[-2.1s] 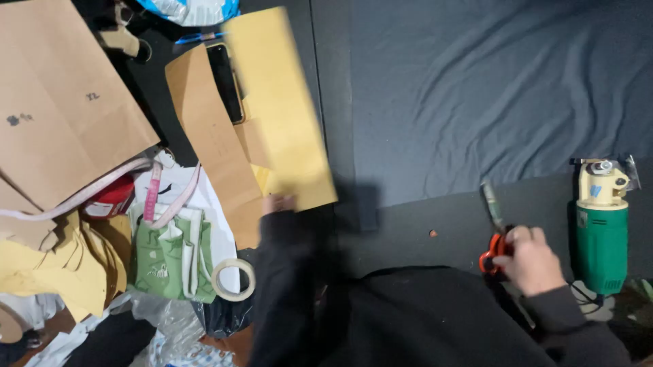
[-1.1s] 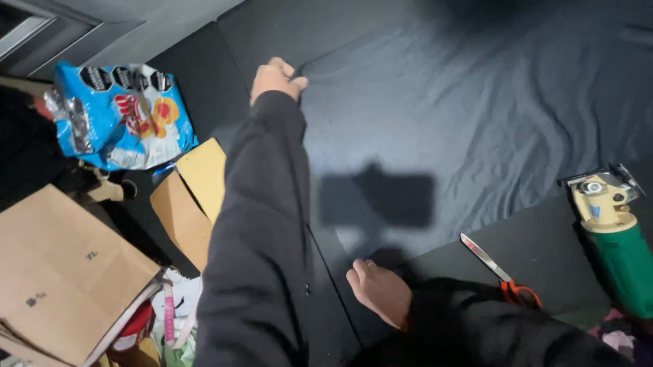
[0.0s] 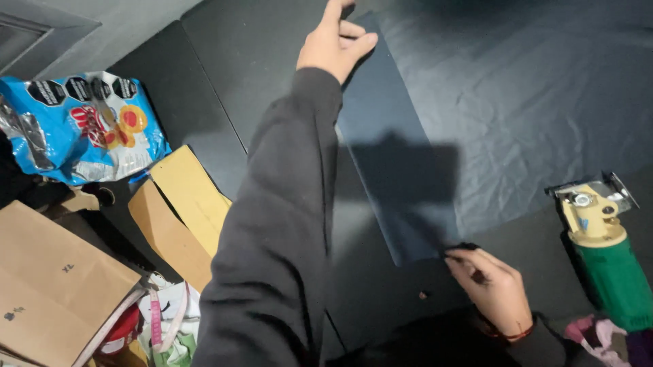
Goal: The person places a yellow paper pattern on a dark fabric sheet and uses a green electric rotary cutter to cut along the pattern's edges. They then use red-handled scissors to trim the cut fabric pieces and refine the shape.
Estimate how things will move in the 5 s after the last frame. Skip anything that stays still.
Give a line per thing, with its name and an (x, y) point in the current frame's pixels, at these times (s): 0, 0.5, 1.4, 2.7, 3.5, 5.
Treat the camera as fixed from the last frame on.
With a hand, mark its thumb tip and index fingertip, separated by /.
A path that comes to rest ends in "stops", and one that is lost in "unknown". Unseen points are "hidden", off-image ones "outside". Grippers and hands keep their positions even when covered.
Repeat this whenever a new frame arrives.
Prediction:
long yellow paper pattern: (194, 199) (194, 199) (194, 199) (375, 164) (381, 160) (367, 185)
dark fabric sheet: (495, 117) (495, 135) stops
red-handled scissors: (505, 284) (520, 294) (541, 272) stops
left hand: (375, 41)/(358, 12) (418, 267)/(411, 258) (400, 281)/(386, 271) (378, 227)/(368, 206) (377, 213)/(367, 186) (371, 211)/(358, 185)
right hand: (452, 264)/(454, 251) (518, 298)/(532, 287) (445, 245)/(456, 243) (461, 248)/(442, 234) (434, 214)/(436, 216) (424, 216)/(432, 214)

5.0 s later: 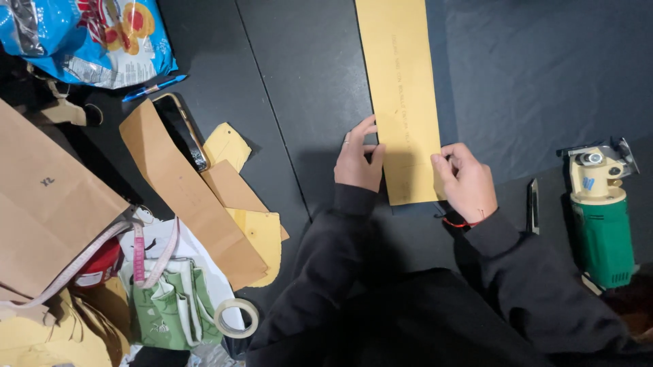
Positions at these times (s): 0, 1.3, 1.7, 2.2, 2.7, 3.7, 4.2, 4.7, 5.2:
long yellow paper pattern: (401, 92) (333, 29) (333, 29) (333, 29) (333, 29) (241, 72) (269, 62) (406, 60) (404, 43)
dark fabric sheet: (525, 87) (559, 45) (574, 31) (580, 29) (504, 41) stops
left hand: (382, 146)/(373, 116) (390, 21)/(380, 20) outside outside (423, 162)/(412, 116) (302, 141)/(275, 128) (281, 130)/(278, 113) (385, 112)/(377, 97) (382, 114)/(373, 95)
right hand: (435, 156)/(442, 157) (445, 193)/(454, 189) (420, 187)/(429, 183) (416, 192)/(422, 189) (474, 162)/(485, 160) outside (418, 208)/(425, 211) (437, 132)/(438, 139) (437, 124)/(441, 127)

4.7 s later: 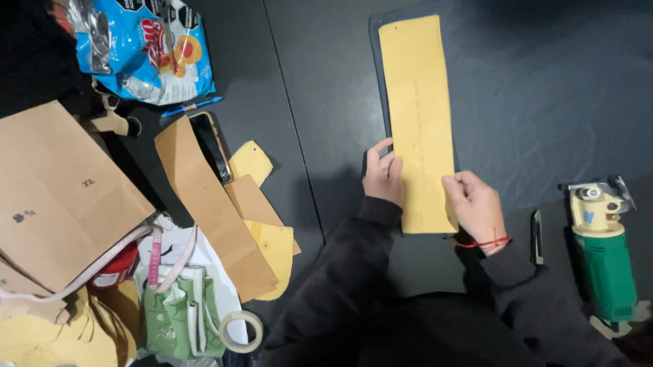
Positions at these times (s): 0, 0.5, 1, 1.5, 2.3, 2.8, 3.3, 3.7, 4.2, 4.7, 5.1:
small pink tailor's chalk: hidden hidden hidden hidden hidden hidden (465, 278) (456, 212) (443, 125) (432, 184) (424, 230)
left hand: (398, 158)/(391, 143) (395, 159)/(387, 141) (397, 166)/(389, 139) (397, 173)/(387, 140) (395, 171)/(385, 141) (396, 172)/(394, 145) (395, 175)/(393, 148) (392, 171)/(389, 149) (394, 171)/(390, 150) (401, 185)/(405, 165) (404, 228)/(409, 213)
right hand: (447, 179)/(447, 186) (447, 173)/(451, 175) (445, 173)/(450, 179) (450, 230)/(454, 232) (454, 235)/(466, 225) (454, 237)/(459, 234) (447, 239)/(462, 229) (473, 241)/(482, 236) (448, 130)/(448, 127) (458, 159)/(456, 149) (431, 235)/(429, 229)

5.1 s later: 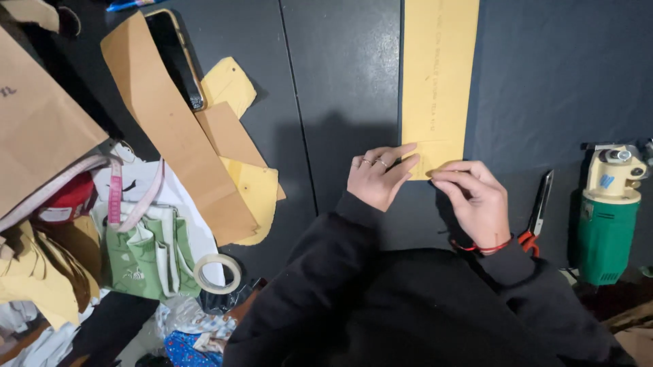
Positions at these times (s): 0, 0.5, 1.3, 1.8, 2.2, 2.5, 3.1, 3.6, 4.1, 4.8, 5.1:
long yellow paper pattern: (438, 71) (438, 71) (438, 71) (438, 71) (438, 71) (438, 71) (438, 71) (438, 71) (450, 42) (450, 55) (440, 74)
green electric rotary cutter: (609, 214) (609, 214) (609, 214) (609, 214) (609, 214) (609, 214) (609, 214) (609, 214) (609, 214) (647, 242) (552, 247)
small pink tailor's chalk: (430, 175) (406, 180) (491, 137) outside outside outside (491, 49) (468, 162) (490, 191) stops
left hand: (405, 173)/(414, 157) (399, 173)/(415, 157) (410, 143)/(426, 129) (478, 23)/outside (480, 32)/outside (474, 34)/outside (469, 115)/(484, 47) (460, 138)/(470, 45) (436, 117)/(406, 68) (425, 118)/(398, 88) (418, 111)/(403, 93)
right hand: (437, 181)/(435, 175) (410, 186)/(410, 177) (495, 141)/(496, 134) outside outside outside (500, 38)/(503, 37) (474, 161)/(477, 160) (534, 210)/(536, 207) (643, 249)/(644, 218) (534, 258)/(542, 227)

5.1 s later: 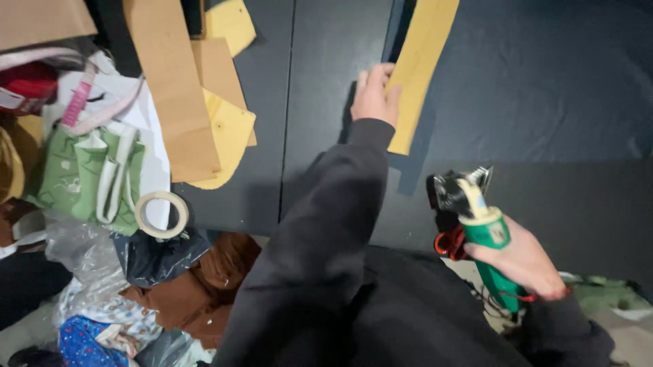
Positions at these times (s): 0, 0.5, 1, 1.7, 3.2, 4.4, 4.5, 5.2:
long yellow paper pattern: (422, 59) (226, 96) (251, 116) stops
green electric rotary cutter: (487, 234) (491, 176) (485, 167) (457, 161) (472, 240) (478, 216) (481, 210) (488, 183)
left hand: (397, 94)/(388, 72) (286, 164)/(257, 152) (400, 211)/(401, 183) (399, 210)/(401, 182) (421, 136)/(417, 97) (420, 163)/(415, 93) stops
right hand: (470, 248)/(480, 225) (488, 203)/(493, 172) (480, 195)/(478, 160) (451, 189)/(448, 153) (434, 233)/(445, 225) (432, 197)/(445, 191) (434, 192)/(447, 187) (440, 162)/(454, 159)

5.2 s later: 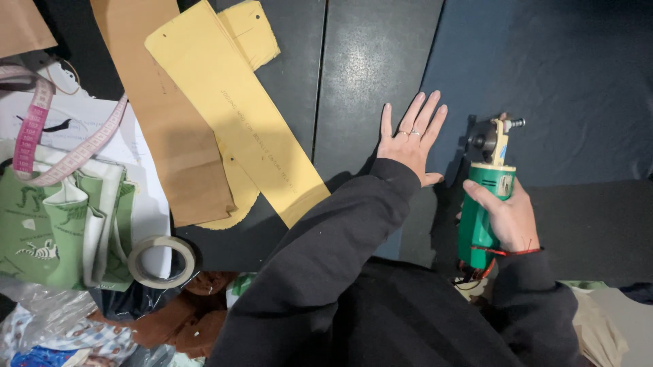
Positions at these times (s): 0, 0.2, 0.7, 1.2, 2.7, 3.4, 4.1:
green electric rotary cutter: (489, 186) (492, 176) (504, 153) (518, 121) (556, 24) outside (616, 126)
left hand: (439, 179)/(444, 104) (438, 181)/(445, 105) (440, 179)/(446, 102) (442, 176)/(447, 100) (444, 170)/(450, 94) (441, 167)/(448, 91) (455, 124)/(447, 89)
right hand: (469, 184)/(479, 178) (473, 174)/(483, 168) (483, 150)/(491, 144) (497, 117)/(502, 117) (535, 20)/(535, 29) outside (580, 139)/(618, 125)

